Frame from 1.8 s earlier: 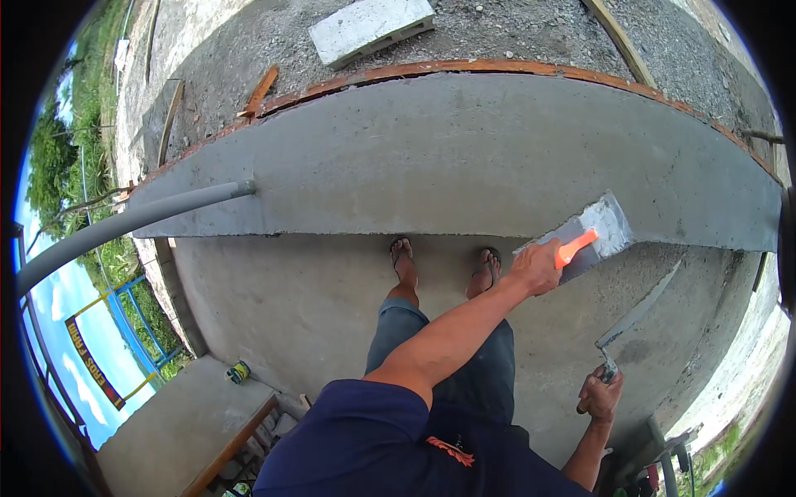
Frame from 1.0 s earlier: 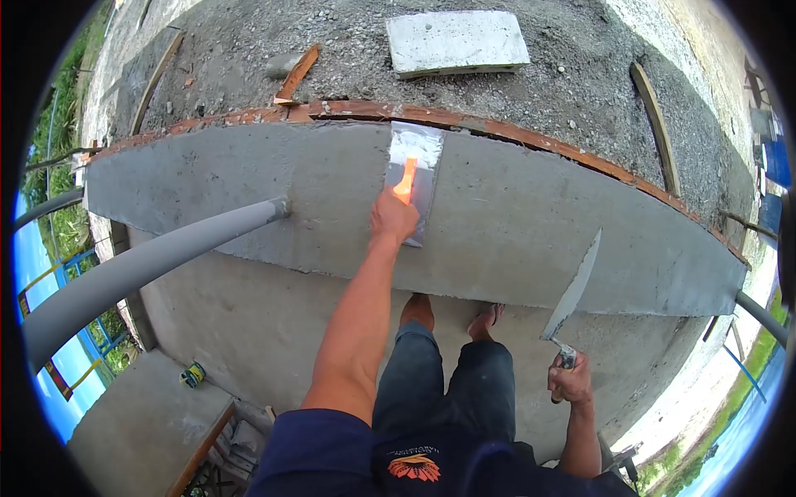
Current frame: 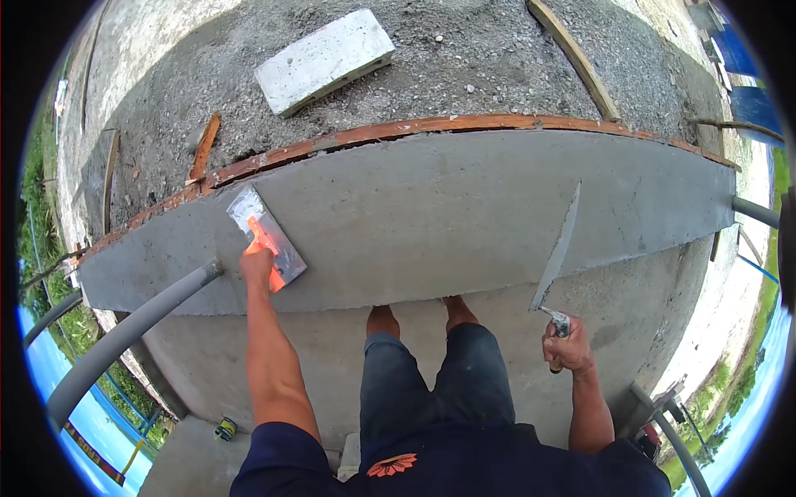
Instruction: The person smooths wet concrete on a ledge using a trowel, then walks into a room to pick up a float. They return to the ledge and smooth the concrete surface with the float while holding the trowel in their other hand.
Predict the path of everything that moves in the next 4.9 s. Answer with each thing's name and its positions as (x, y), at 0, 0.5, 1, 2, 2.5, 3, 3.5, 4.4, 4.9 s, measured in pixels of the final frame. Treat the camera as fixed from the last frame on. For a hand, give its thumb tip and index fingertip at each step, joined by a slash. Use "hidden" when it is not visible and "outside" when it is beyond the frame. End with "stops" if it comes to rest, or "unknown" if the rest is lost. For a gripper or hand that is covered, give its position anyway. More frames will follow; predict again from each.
rectangular metal float with orange handle: (266, 239) (401, 189) (503, 190) (548, 206) (487, 260) (433, 192) (374, 185) (323, 261) (255, 233)
pointed masonry trowel: (551, 271) (599, 290) (612, 302) (618, 313) (601, 305) (521, 321) (489, 344) (456, 336) (436, 316)
left hand: (277, 249)/(278, 242) (391, 213)/(384, 206) (482, 202)/(476, 195) (525, 196)/(523, 191) (459, 260)/(459, 254) (411, 198)/(413, 194) (350, 196)/(354, 190) (296, 279)/(296, 269) (251, 252)/(255, 248)
right hand: (544, 344)/(552, 336) (579, 353)/(585, 348) (591, 356)/(595, 353) (598, 357)/(599, 356) (579, 352)/(583, 350) (486, 377)/(494, 375) (445, 399)/(455, 397) (426, 396)/(437, 393) (417, 382)/(429, 376)

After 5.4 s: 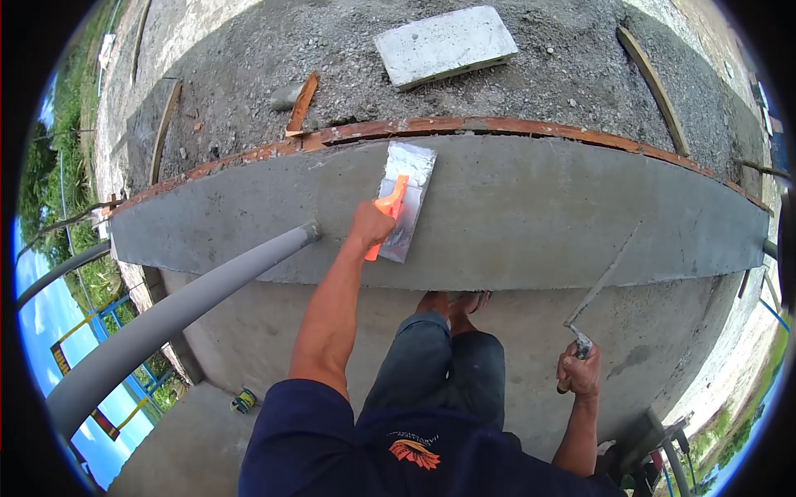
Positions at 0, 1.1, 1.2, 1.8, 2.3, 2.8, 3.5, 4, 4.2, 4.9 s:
rectangular metal float with orange handle: (400, 201) (386, 203) (375, 201) (393, 196) (432, 201) (359, 262) (469, 257) (611, 304) (516, 328) (288, 268)
pointed masonry trowel: (592, 294) (604, 308) (605, 309) (600, 333) (603, 345) (599, 349) (609, 376) (609, 390) (599, 383) (450, 330)
left hand: (378, 220)/(381, 217) (369, 220)/(370, 218) (363, 219)/(363, 216) (396, 214)/(400, 211) (432, 223)/(435, 222) (366, 281)/(365, 275) (472, 279)/(471, 271) (595, 318)/(588, 307) (509, 353)/(500, 342) (299, 278)/(296, 275)
right hand: (565, 360)/(572, 356) (578, 365)/(580, 364) (577, 367)/(581, 365) (573, 380)/(577, 377) (574, 389)/(577, 387) (573, 392)/(577, 389) (578, 411)/(579, 409) (579, 421)/(580, 418) (570, 417)/(572, 412) (441, 385)/(447, 383)

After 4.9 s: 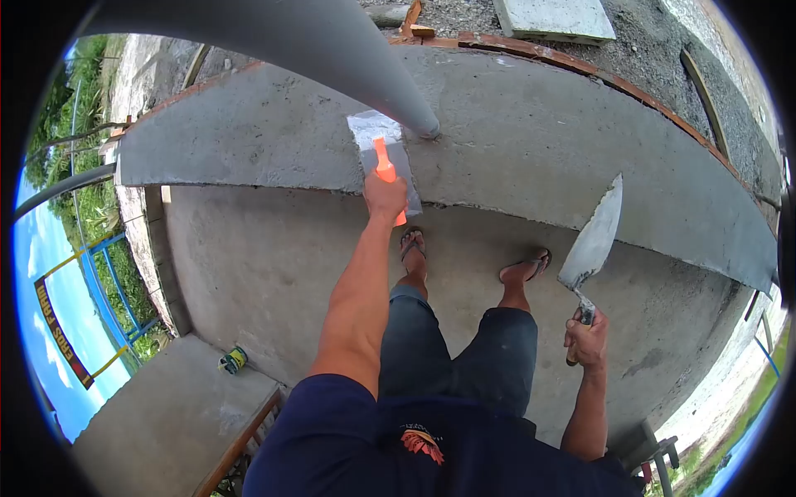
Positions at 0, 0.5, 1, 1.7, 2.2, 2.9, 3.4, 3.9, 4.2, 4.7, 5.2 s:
rectangular metal float with orange handle: (384, 164) (388, 154) (293, 153) (192, 154) (211, 106) (320, 86) (347, 116) (366, 117) (381, 117) (405, 84) (379, 73)
pointed masonry trowel: (588, 255) (529, 240) (499, 243) (396, 252) (383, 291) (414, 310) (401, 321) (358, 320) (366, 336) (371, 326) (358, 319)
left hand: (397, 179)/(391, 176) (378, 176)/(372, 166) (296, 177)/(293, 167) (190, 164)/(188, 161) (207, 116)/(213, 114) (298, 101)/(304, 96) (320, 116)/(320, 110) (366, 129)/(363, 133) (386, 118)/(379, 122) (398, 84)/(394, 84) (378, 68)/(384, 60)
right hand: (570, 323)/(576, 321) (504, 322)/(513, 321) (489, 318)/(497, 316) (367, 308)/(375, 310) (348, 332)/(354, 334) (373, 345)/(380, 347) (356, 346)/(361, 349) (310, 334)/(314, 337) (318, 345)/(322, 347) (321, 335)/(325, 337) (309, 326)/(313, 327)

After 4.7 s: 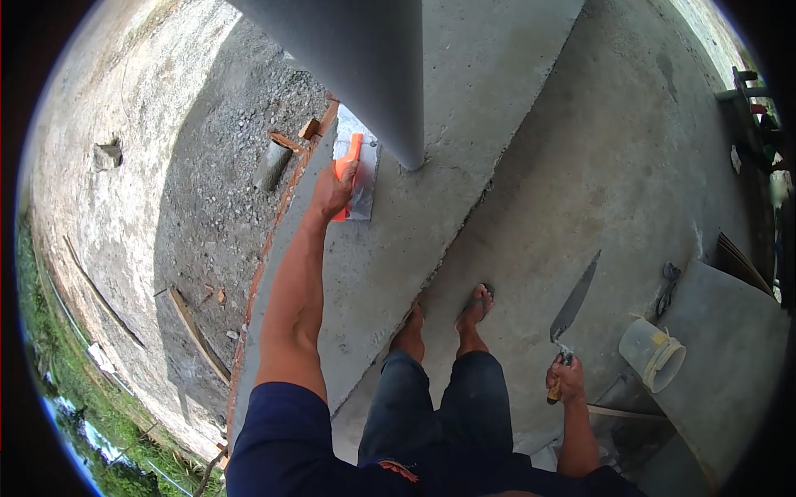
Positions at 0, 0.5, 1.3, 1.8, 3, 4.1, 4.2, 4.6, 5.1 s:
rectangular metal float with orange handle: (354, 164) (329, 185) (342, 242) (313, 266) (342, 201) (405, 261) (431, 255) (462, 167) (470, 177)
pointed masonry trowel: (570, 311) (555, 322) (541, 312) (557, 311) (547, 309) (563, 310) (561, 311) (564, 318) (569, 315)
left hand: (352, 168)/(348, 175) (325, 182)/(317, 177) (335, 241)/(329, 245) (316, 267)/(322, 276) (346, 196)/(353, 209) (408, 286)/(394, 280) (416, 280)/(403, 266) (439, 189)/(432, 177) (454, 198)/(444, 186)
right hand: (555, 365)/(558, 363) (539, 375)/(541, 372) (534, 364)/(537, 361) (554, 364)/(556, 359) (545, 363)/(547, 359) (558, 364)/(560, 360) (556, 364)/(558, 360) (556, 370)/(557, 367) (561, 365)/(561, 362)

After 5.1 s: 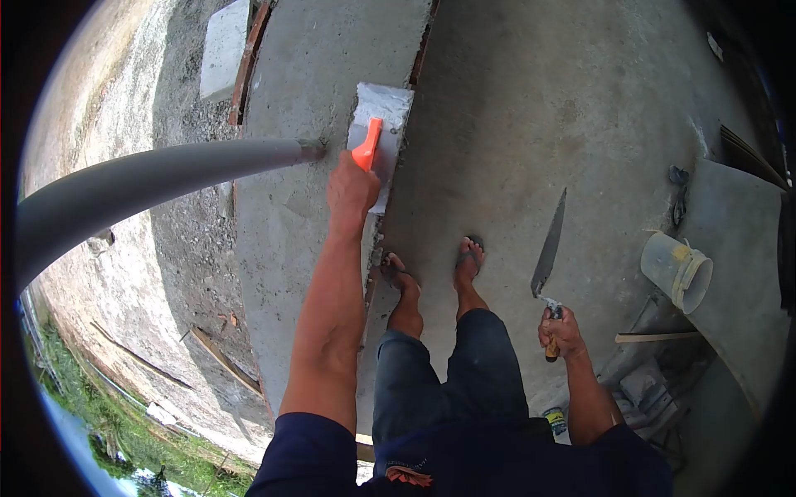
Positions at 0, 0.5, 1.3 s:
rectangular metal float with orange handle: (374, 145) (366, 100) (352, 161)
pointed masonry trowel: (546, 261) (558, 253) (564, 245)
left hand: (362, 174)/(350, 165) (364, 121)/(349, 119) (364, 175)/(356, 181)
right hand: (546, 322)/(548, 318) (557, 314)/(558, 309) (569, 305)/(569, 301)

